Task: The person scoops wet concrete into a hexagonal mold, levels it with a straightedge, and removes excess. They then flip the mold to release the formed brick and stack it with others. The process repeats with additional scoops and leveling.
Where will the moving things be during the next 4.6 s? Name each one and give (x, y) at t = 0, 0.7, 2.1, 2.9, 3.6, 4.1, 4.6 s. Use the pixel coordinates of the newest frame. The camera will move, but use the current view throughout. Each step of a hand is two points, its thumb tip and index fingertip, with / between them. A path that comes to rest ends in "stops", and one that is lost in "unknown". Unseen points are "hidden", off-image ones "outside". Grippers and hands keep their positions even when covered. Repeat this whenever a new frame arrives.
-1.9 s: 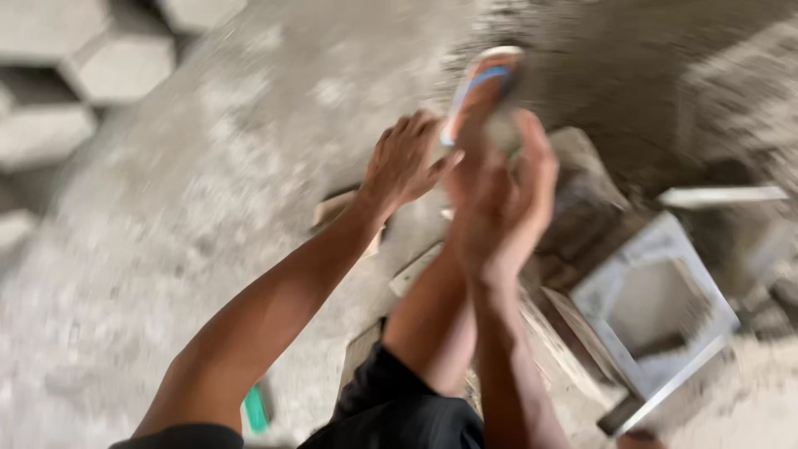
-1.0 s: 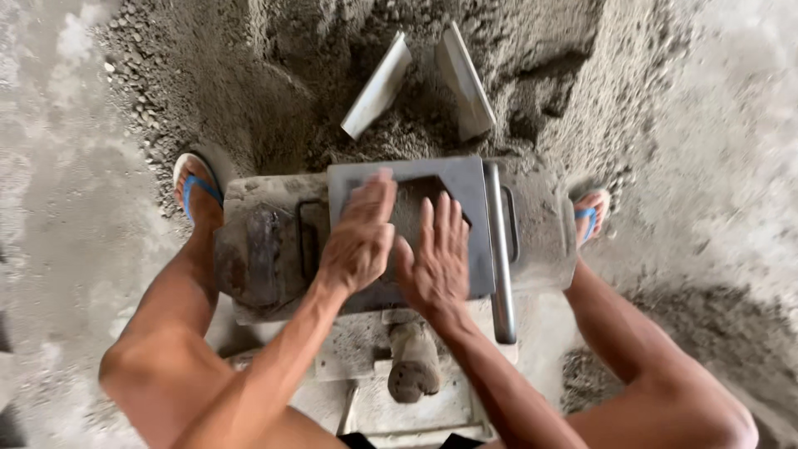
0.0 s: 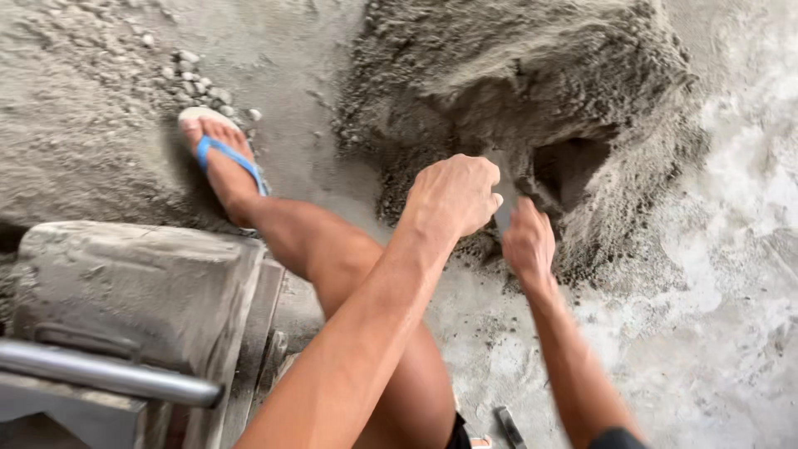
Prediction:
flat rectangular metal scraper: (503, 202) (481, 252) outside outside (436, 239) (499, 152) outside
left hand: (493, 210)/(491, 202) (525, 182)/(523, 167) outside outside (507, 165)/(495, 157) (369, 126)/(373, 96) outside
right hand: (516, 221)/(517, 222) (465, 249)/(478, 257) outside outside (424, 254)/(419, 258) (490, 176)/(500, 167) outside

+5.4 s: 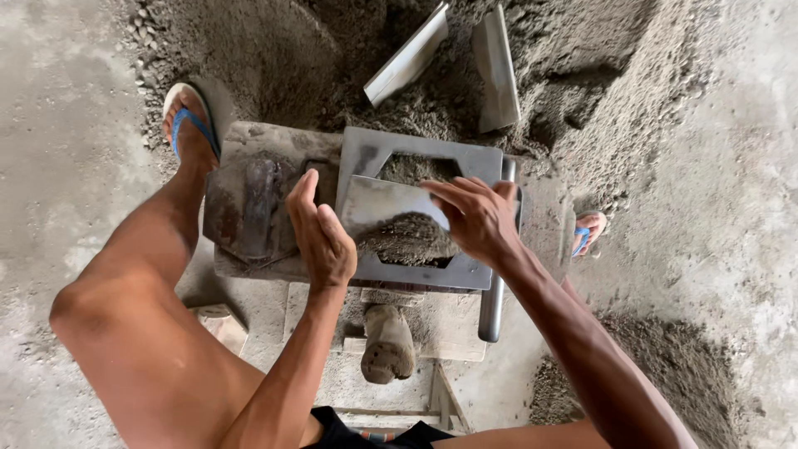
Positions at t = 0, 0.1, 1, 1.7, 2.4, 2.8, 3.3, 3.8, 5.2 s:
flat rectangular metal scraper: (411, 207) (433, 200) (469, 125) (370, 208) (475, 247) (372, 247) (521, 159) (550, 204) hidden
left hand: (318, 217)/(316, 181) (315, 216)/(316, 180) (350, 198)/(348, 166) (288, 220)/(294, 182) (347, 222)/(350, 188) (311, 220)/(308, 185) (356, 210)/(353, 178) (410, 237)/(408, 198) (276, 203)/(276, 186)
right hand: (450, 197)/(437, 189) (479, 203)/(466, 196) (481, 137)/(495, 119) (372, 223)/(395, 218) (479, 257)/(498, 261) (377, 267)/(400, 243) (527, 176)/(547, 175) (563, 225)/(581, 225) (334, 220)/(319, 197)

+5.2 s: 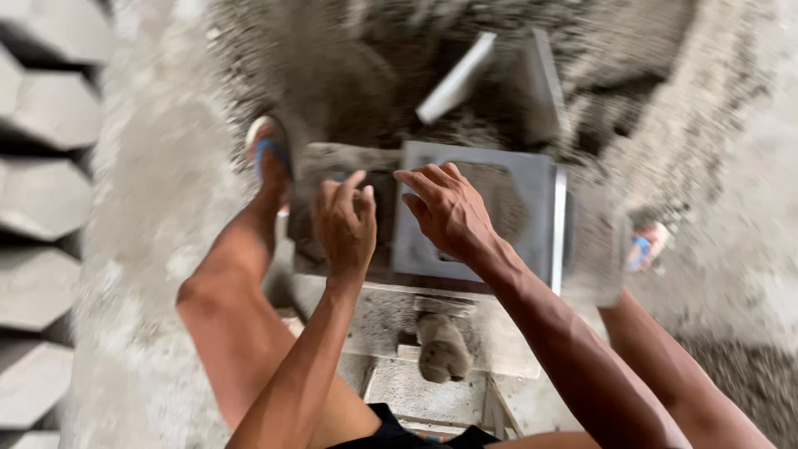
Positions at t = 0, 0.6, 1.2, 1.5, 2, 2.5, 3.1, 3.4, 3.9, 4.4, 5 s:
dark hexagonal press lid with handle: (327, 215) (296, 198) (480, 217) (482, 222) (483, 217) (477, 221) stops
steel pipe: (557, 237) (557, 237) (557, 237) (557, 237) (557, 237) (557, 237) (552, 239) (569, 200) (575, 190) (562, 210) (502, 273)
left hand: (364, 191)/(363, 179) (314, 202)/(288, 186) (482, 235)/(493, 206) (484, 239)/(495, 212) (486, 240)/(497, 209) (538, 247)/(540, 189) (471, 297)/(454, 197) (469, 289)/(448, 197) (470, 291)/(447, 199) (470, 285)/(446, 195) (479, 287)/(451, 195)
right hand: (410, 206)/(399, 186) (313, 195)/(291, 177) (501, 239)/(502, 208) (505, 239)/(507, 213) (500, 237)/(506, 208) (561, 298)/(578, 287) (537, 244)/(541, 250) (577, 183)/(547, 209) (584, 182)/(547, 214) (556, 190)/(528, 262) (487, 252)/(485, 278)

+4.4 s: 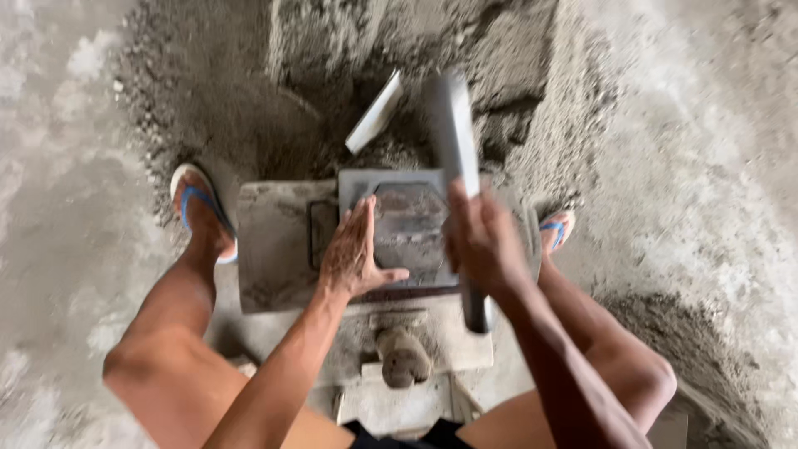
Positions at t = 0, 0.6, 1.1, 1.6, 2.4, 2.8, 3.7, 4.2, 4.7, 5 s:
steel pipe: (463, 202) (435, 267) (434, 259) (492, 189) (435, 261) (438, 281) (434, 269) (522, 262) (539, 247) (536, 241)
left hand: (411, 283)/(375, 209) (418, 283)/(379, 208) (416, 285)/(380, 209) (403, 263)/(368, 203) (404, 261)/(369, 205) (407, 263)/(374, 207) (413, 283)/(377, 210) (484, 233)/(485, 226) (530, 190)/(535, 179) (323, 218)/(315, 220)
right hand: (452, 187)/(444, 246) (418, 250)/(422, 274) (428, 254)/(430, 276) (472, 227)/(464, 227) (433, 247)/(425, 275) (438, 261)/(427, 292) (425, 259)/(429, 286) (513, 247)/(521, 275) (538, 238)/(554, 239) (506, 212)/(511, 195)

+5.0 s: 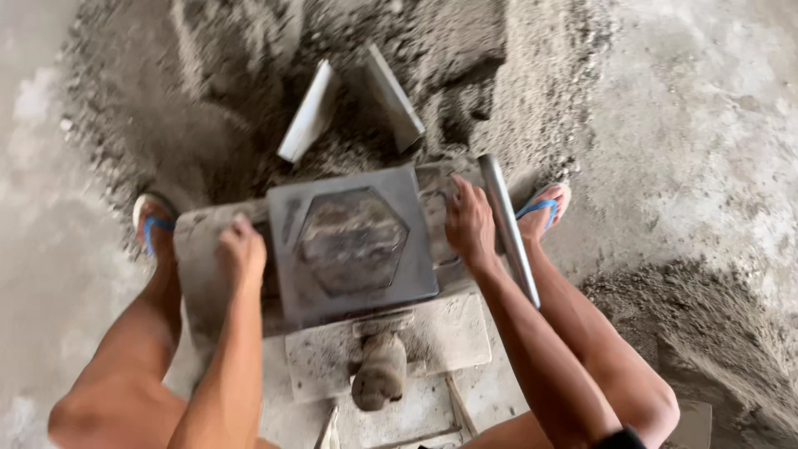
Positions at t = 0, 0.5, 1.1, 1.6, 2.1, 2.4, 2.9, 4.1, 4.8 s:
square metal mold with hexagonal cavity: (352, 246) (348, 247) (378, 403) (388, 363) (368, 341) stops
dark hexagonal press lid with handle: (352, 241) (347, 247) (375, 406) (383, 404) (383, 404) (383, 404) (383, 404) (249, 297) (215, 282)
left hand: (254, 243)/(246, 246) (238, 233)/(256, 241) (266, 372)/(283, 394) (306, 347)/(316, 364) (212, 302)/(218, 279) (104, 223)/(113, 205) (265, 317)/(272, 317) (248, 333)/(223, 312) (211, 350)/(236, 331)
right hand: (452, 206)/(456, 186) (418, 188)/(416, 191) (460, 336)/(453, 336) (459, 325)/(451, 329) (293, 332)/(270, 277) (217, 367)/(179, 360) (323, 287)/(307, 284) (238, 319)/(233, 303) (307, 299)/(295, 285)

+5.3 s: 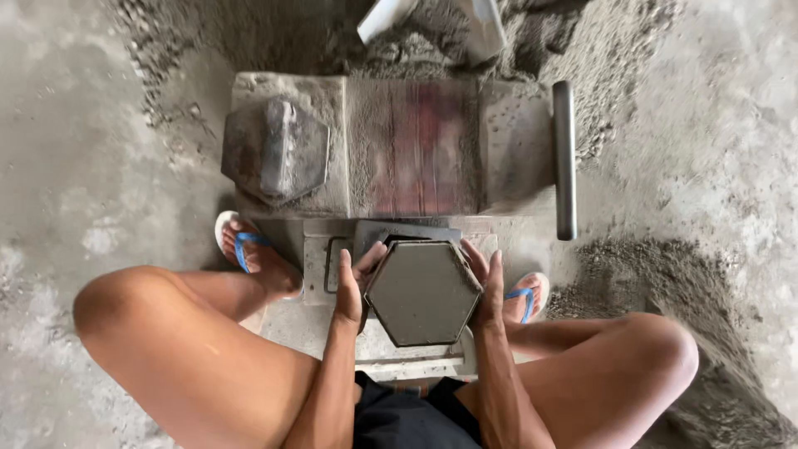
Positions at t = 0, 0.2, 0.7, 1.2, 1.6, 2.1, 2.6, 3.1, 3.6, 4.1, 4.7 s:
fresh hexagonal concrete brick: (423, 293) (423, 272) outside hidden hidden hidden hidden outside outside outside outside
left hand: (345, 259)/(383, 251) (340, 235)/(376, 222) unknown
right hand: (503, 260)/(466, 246) (502, 237)/(468, 223) unknown

